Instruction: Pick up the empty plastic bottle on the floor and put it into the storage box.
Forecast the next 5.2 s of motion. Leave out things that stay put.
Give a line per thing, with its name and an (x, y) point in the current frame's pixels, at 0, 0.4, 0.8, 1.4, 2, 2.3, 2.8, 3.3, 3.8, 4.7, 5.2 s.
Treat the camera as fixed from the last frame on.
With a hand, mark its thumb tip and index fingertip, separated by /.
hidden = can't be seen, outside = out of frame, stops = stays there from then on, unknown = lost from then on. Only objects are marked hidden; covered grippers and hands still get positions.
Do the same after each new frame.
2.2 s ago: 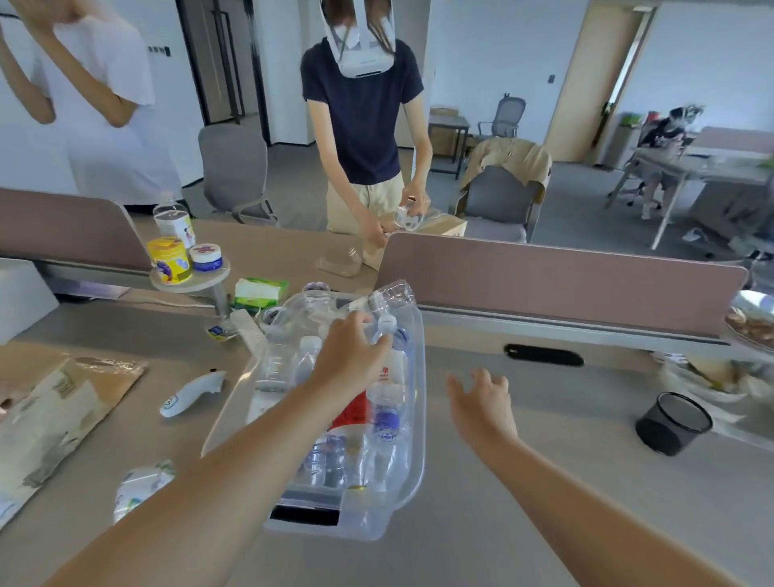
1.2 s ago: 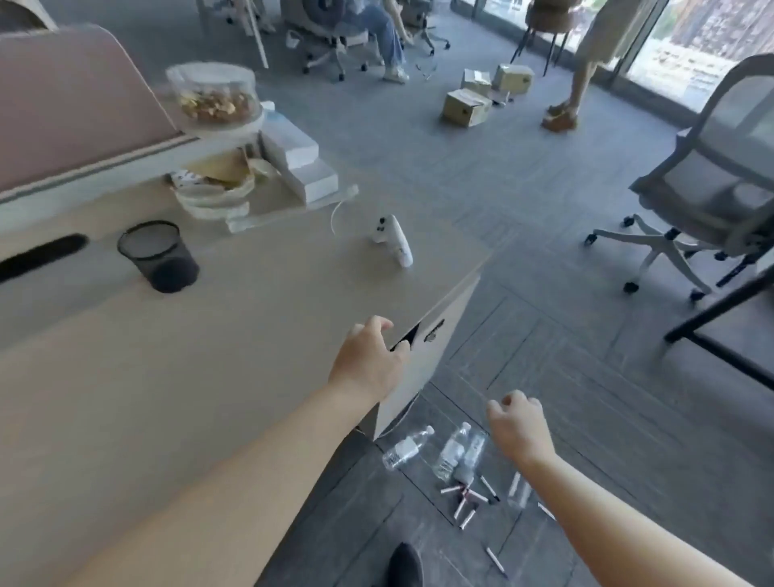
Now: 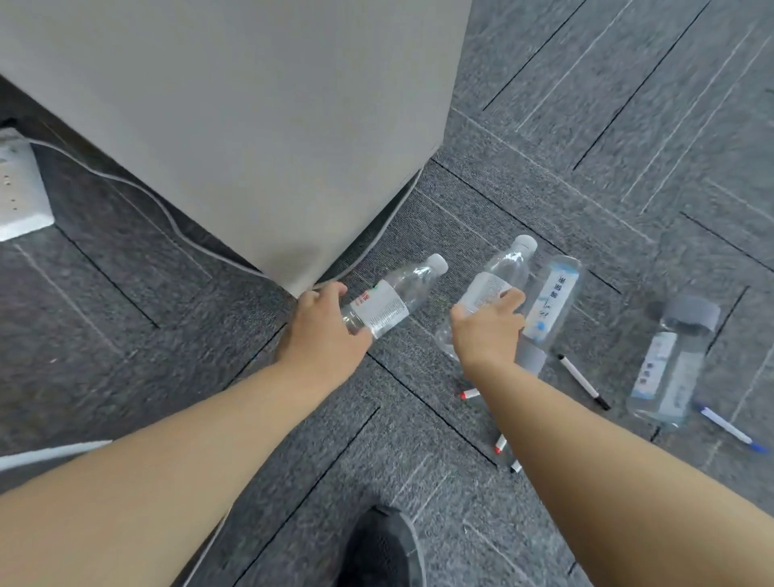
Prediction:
small clear bottle with white cap and label: (386, 304) (397, 292) outside hidden hidden hidden hidden hidden hidden hidden hidden
clear water bottle with red and white label: (486, 294) (514, 290) outside hidden hidden hidden hidden hidden hidden hidden hidden
left hand: (370, 328)/(343, 282) (400, 338)/(365, 296) outside unknown
right hand: (461, 309)/(500, 298) (498, 301)/(543, 284) outside unknown

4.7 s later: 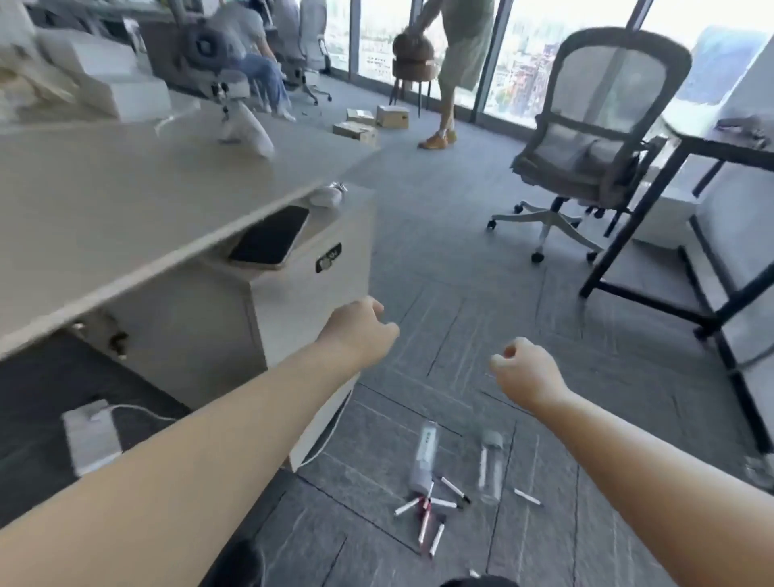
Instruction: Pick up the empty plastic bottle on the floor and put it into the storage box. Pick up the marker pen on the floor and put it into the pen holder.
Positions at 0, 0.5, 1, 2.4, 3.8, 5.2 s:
clear cylindrical bottle with grey cap: (490, 466) (490, 466) (491, 447) hidden hidden hidden
left hand: (393, 326)/(380, 308) (433, 427)/(414, 417) (446, 454)/(413, 439) unknown
right hand: (499, 359)/(505, 361) (487, 469)/(503, 472) (483, 467)/(500, 472) unknown

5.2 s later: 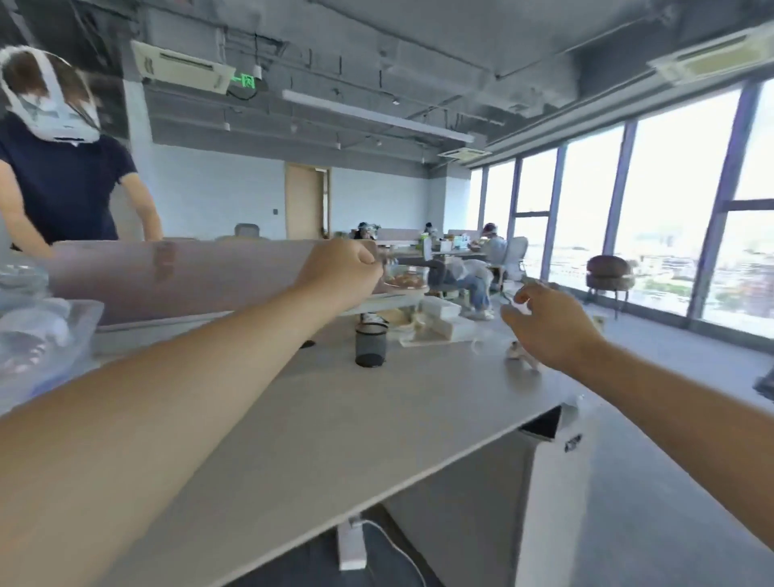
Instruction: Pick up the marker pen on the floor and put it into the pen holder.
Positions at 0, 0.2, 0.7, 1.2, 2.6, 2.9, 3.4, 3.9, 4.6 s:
bunch of red and black capped markers: hidden hidden outside outside outside outside outside outside (603, 505)
bunch of blue and black capped markers: hidden hidden outside outside outside outside outside outside (747, 551)
left hand: (371, 264)/(379, 272) (529, 360)/(539, 362) outside outside outside outside outside outside (621, 498)/(609, 539)
right hand: (504, 303)/(513, 298) (700, 428)/(704, 428) outside outside outside outside outside outside (735, 557)/outside

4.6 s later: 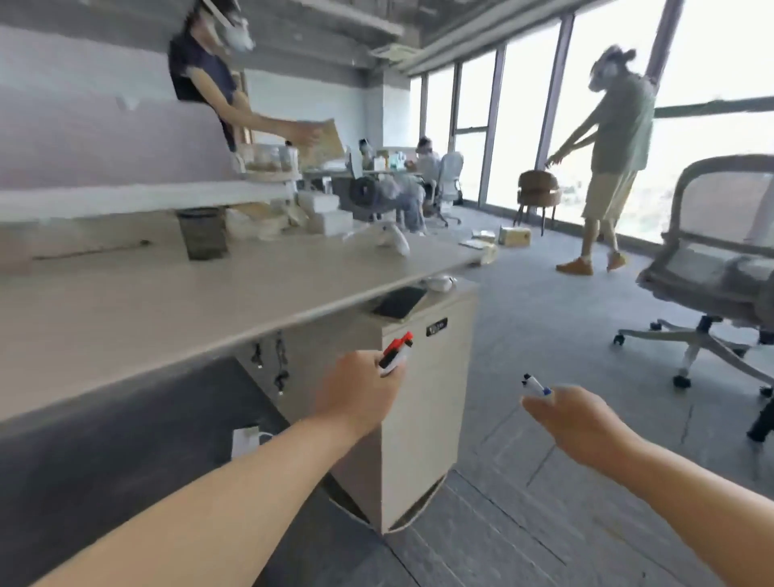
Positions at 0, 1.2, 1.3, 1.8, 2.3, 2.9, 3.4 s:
bunch of red and black capped markers: (389, 359) outside outside (28, 196) (146, 164) (177, 194) (184, 198)
bunch of blue and black capped markers: (541, 390) (142, 311) (153, 287) (186, 212) (228, 184) (227, 187) (216, 186)
left hand: (405, 348)/(378, 391) outside outside (40, 172)/(28, 193) (139, 137)/(157, 158) (172, 176)/(189, 189) (181, 180)/(189, 188)
right hand: (523, 396)/(539, 425) (115, 319)/(129, 330) (129, 293)/(141, 303) (163, 194)/(170, 217) (216, 158)/(217, 177) (222, 165)/(216, 179) (205, 161)/(203, 171)

